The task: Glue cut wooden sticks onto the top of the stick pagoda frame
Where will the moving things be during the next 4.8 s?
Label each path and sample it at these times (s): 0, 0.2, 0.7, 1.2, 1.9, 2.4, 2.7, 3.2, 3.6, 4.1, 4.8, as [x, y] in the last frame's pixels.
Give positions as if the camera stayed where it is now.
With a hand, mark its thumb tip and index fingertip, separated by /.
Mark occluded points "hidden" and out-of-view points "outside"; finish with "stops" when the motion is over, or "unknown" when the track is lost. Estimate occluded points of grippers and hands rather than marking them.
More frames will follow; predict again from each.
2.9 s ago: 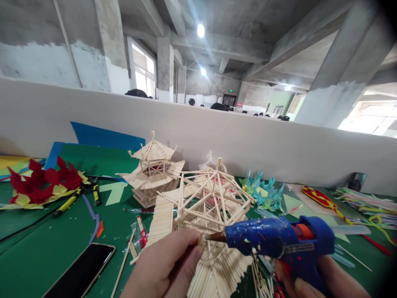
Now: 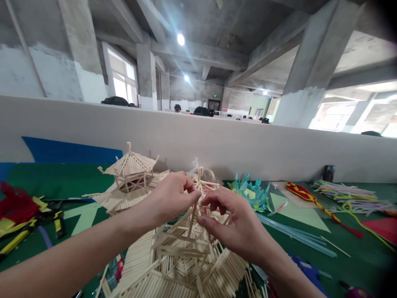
left hand: [202, 193]/[193, 205] [202, 193]/[193, 204] [201, 192]/[191, 203] [198, 193]/[191, 204] [192, 190]/[191, 193] [191, 191]/[191, 196] [192, 192]/[191, 197] [192, 192]/[191, 197] [188, 201]/[199, 209] [188, 215]/[199, 224] [190, 215]/[199, 227]
right hand: [202, 219]/[201, 209] [200, 220]/[199, 217] [202, 207]/[205, 194] [195, 206]/[201, 188] [191, 208]/[201, 190] [191, 201]/[202, 189] [191, 201]/[201, 189] [193, 200]/[202, 189] [194, 206]/[202, 189] [193, 203]/[201, 188] [193, 202]/[202, 189]

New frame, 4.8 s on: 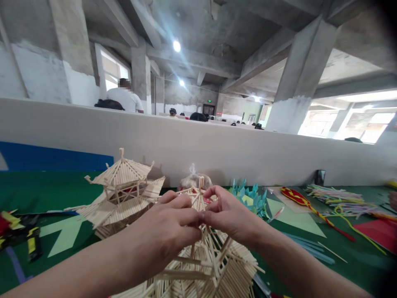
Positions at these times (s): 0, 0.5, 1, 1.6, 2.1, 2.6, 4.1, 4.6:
cut wooden stick: [195, 235] [195, 236] [194, 240] stops

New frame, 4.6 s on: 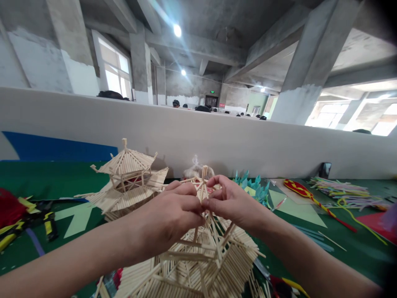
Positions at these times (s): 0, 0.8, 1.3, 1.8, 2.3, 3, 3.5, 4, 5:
cut wooden stick: [197, 228] [200, 218] [202, 218] [205, 209] stops
left hand: [195, 219]/[208, 229] [177, 230]/[192, 231] [184, 248]/[191, 238] [177, 241]/[186, 238] [179, 246]/[188, 241] [178, 246]/[188, 241] [178, 244]/[187, 238] stops
right hand: [202, 206]/[208, 189] [200, 207]/[206, 189] [199, 211]/[208, 191] [197, 223]/[207, 203] [195, 225]/[206, 202] [195, 221]/[206, 202] stops

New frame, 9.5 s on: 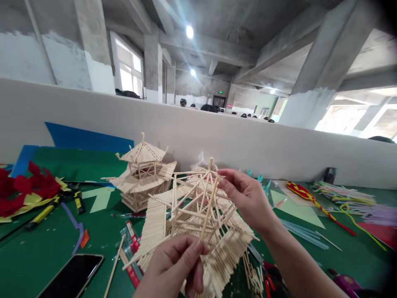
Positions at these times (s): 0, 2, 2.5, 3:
right hand: [222, 181]/[217, 173] [221, 192]/[214, 183] [216, 196]/[206, 185] [216, 196]/[205, 185]

